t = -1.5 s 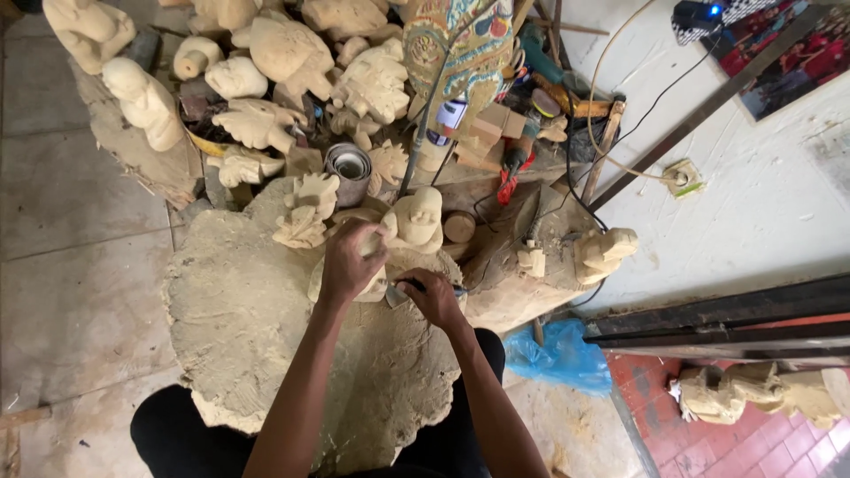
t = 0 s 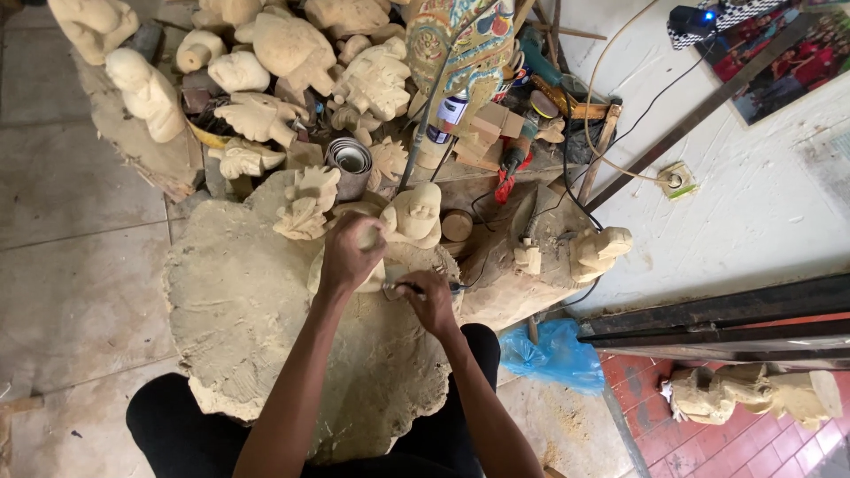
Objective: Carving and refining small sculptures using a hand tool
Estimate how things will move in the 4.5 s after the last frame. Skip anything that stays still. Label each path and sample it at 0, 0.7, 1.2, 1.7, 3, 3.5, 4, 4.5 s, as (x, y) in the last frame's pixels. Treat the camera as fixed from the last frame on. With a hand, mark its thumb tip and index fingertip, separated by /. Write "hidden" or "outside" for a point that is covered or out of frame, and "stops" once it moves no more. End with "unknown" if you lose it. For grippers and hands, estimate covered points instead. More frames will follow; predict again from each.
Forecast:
pale carved wooden figurine: (367, 256) (368, 239) (367, 239) (367, 237) (368, 237) (368, 238) (369, 238) (360, 232)
black corded rotary carving tool: (425, 288) (420, 274) (418, 278) (417, 278) (418, 283) (420, 277) (419, 280) (426, 260)
left hand: (381, 238)/(381, 229) (382, 220)/(372, 202) (381, 217)/(371, 198) (381, 214)/(371, 196) (381, 212)/(372, 196) (380, 212)/(372, 198) (380, 211)/(371, 195) (360, 211)/(348, 198)
right hand: (394, 288)/(396, 282) (395, 258)/(399, 254) (390, 256)/(396, 251) (388, 261)/(394, 258) (388, 267)/(392, 266) (393, 261)/(396, 259) (391, 265)/(394, 263) (405, 246)/(410, 240)

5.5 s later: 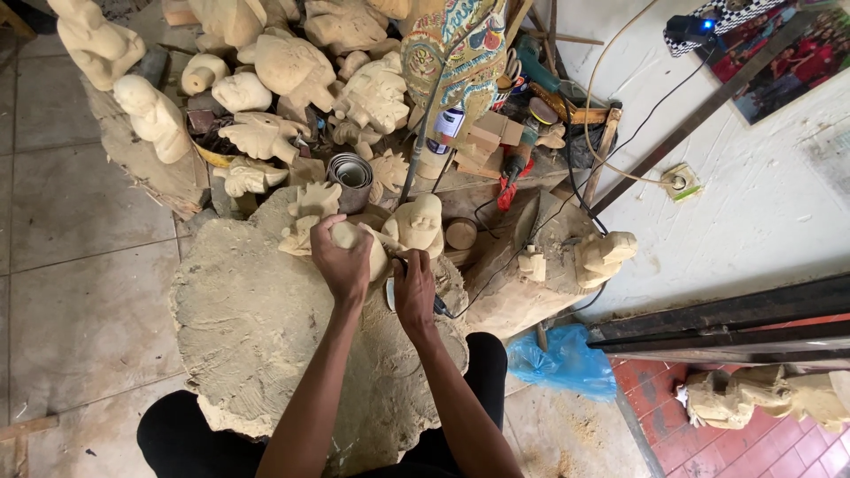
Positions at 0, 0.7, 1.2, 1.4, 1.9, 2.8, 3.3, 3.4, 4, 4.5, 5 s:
left hand: (363, 229)/(346, 218) (355, 243)/(332, 226) (352, 246)/(323, 239) (361, 248)/(331, 239) (364, 247)/(335, 240) (363, 245)/(336, 236) (358, 243)/(328, 235) (357, 243)/(329, 236) (364, 245)/(335, 237) (370, 247)/(340, 238) (376, 249)/(347, 239)
right hand: (393, 262)/(398, 260) (410, 257)/(411, 255) (396, 263)/(406, 262) stops

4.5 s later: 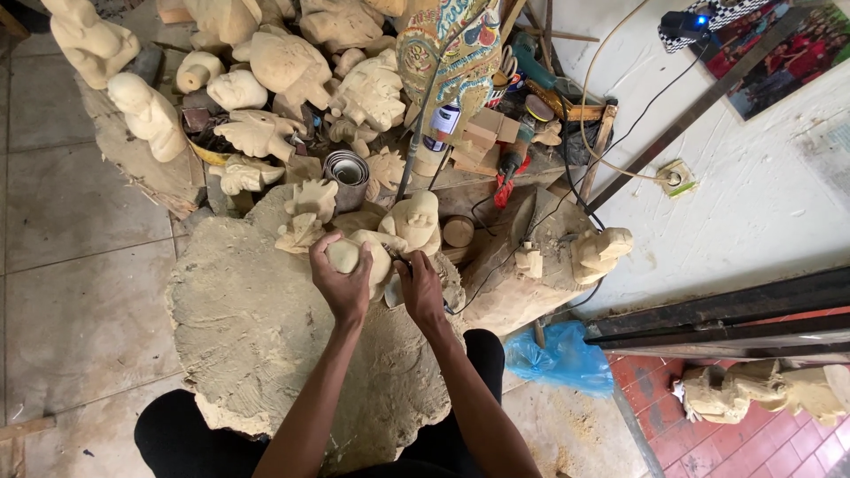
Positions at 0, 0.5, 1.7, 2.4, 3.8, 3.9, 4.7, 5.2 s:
pale carved wooden figurine: (361, 256) (365, 258) (360, 256) (358, 256) (357, 255) (357, 256) (367, 252) (378, 250)
left hand: (367, 244)/(337, 236) (373, 246)/(344, 237) (360, 245)/(332, 237) (355, 246)/(328, 234) (354, 243)/(326, 233) (354, 244)/(326, 234) (380, 228)/(363, 212) (394, 230)/(380, 212)

